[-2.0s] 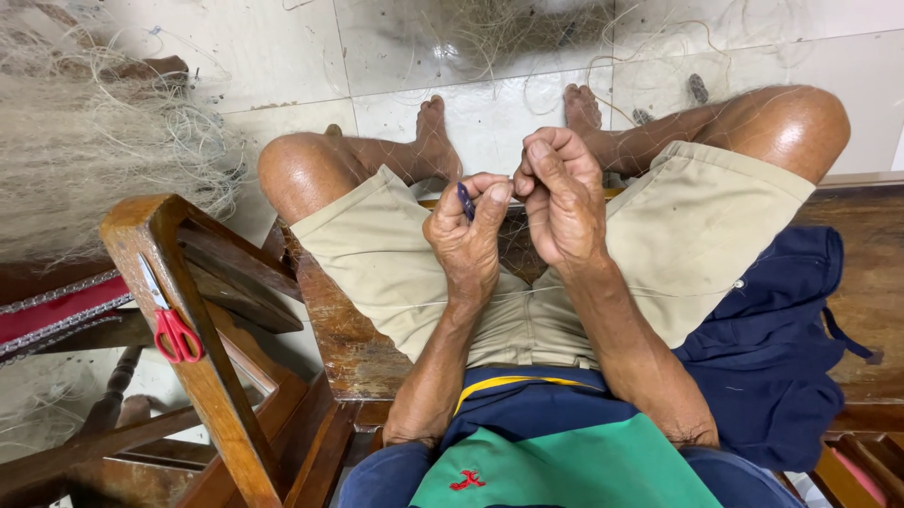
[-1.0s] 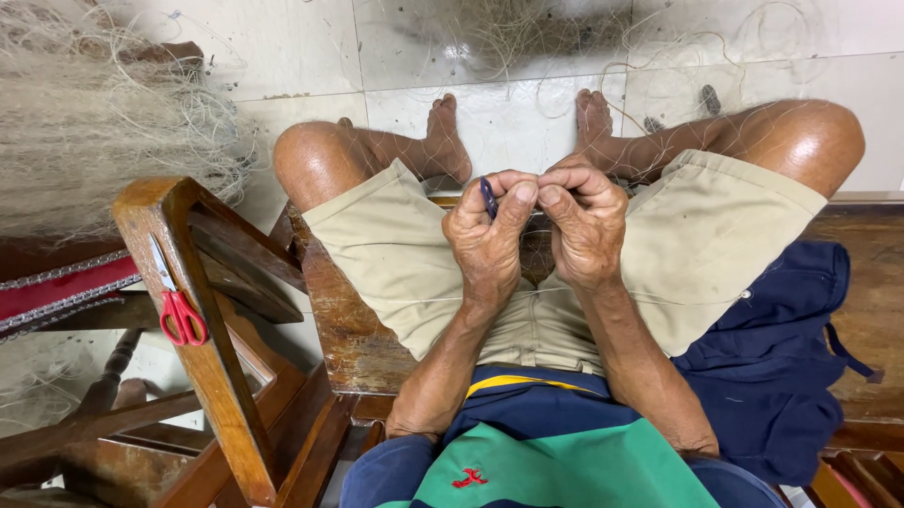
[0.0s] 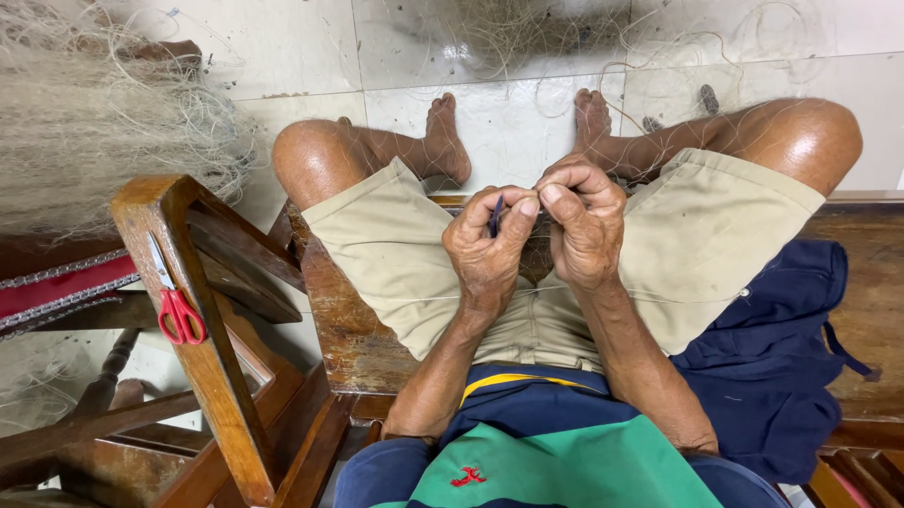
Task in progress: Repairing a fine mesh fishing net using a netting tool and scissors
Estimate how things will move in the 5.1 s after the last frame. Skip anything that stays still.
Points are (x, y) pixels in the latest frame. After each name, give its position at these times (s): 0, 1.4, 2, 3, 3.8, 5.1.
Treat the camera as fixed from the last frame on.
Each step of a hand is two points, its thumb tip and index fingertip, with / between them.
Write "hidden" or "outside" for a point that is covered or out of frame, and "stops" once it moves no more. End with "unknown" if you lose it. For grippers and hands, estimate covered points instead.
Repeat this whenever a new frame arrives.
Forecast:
blue netting needle: (496, 216) (489, 235) (502, 208) (510, 226) (540, 248) (516, 264)
fine mesh fishing net: (538, 200) (540, 222) (551, 210) (557, 210) stops
left hand: (535, 199)/(528, 193) (527, 224)/(522, 217) (542, 208)/(542, 202) (549, 211)/(544, 202) (558, 217)/(562, 207) (545, 233)/(543, 224)
right hand: (547, 187)/(542, 185) (563, 197)/(559, 195) (560, 205)/(558, 202) (564, 208)/(563, 203) (568, 212)/(558, 206) (591, 185)/(579, 190)

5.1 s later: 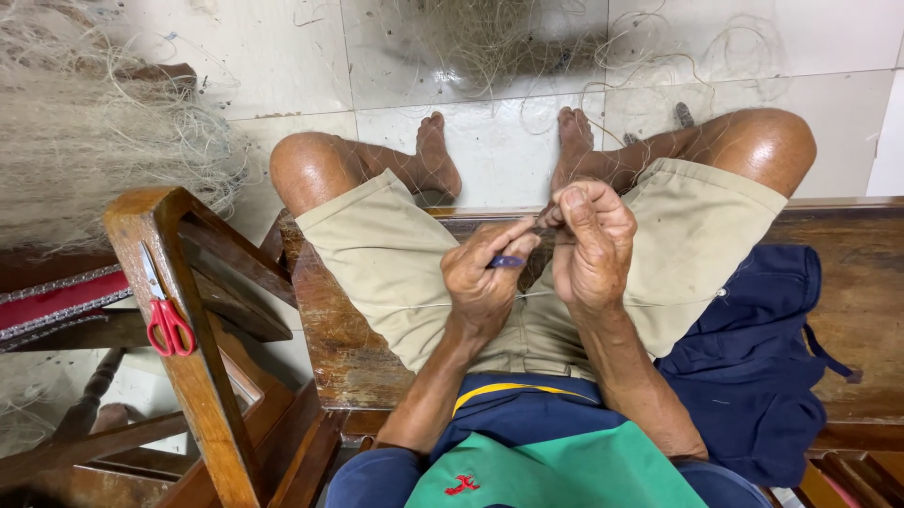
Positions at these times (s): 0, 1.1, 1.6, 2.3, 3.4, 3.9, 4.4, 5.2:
blue netting needle: (504, 262) (313, 286) (202, 335) (281, 258) (609, 241) (620, 243) (695, 406) hidden
fine mesh fishing net: (545, 216) (574, 179) (589, 182) (584, 180) (606, 183) (604, 180) (574, 202) (564, 219)
left hand: (532, 233)/(529, 223) (323, 295)/(332, 285) (214, 338)/(223, 325) (298, 261)/(286, 252) (592, 218)/(581, 214) (608, 246)/(632, 228) (668, 397)/(688, 395) outside/(703, 493)
right hand: (574, 189)/(564, 194) (590, 175)/(580, 184) (601, 179)/(601, 184) (591, 180)/(589, 185) (607, 202)/(597, 216) (593, 202)/(593, 215) (576, 211)/(571, 218) (573, 215)/(573, 222)

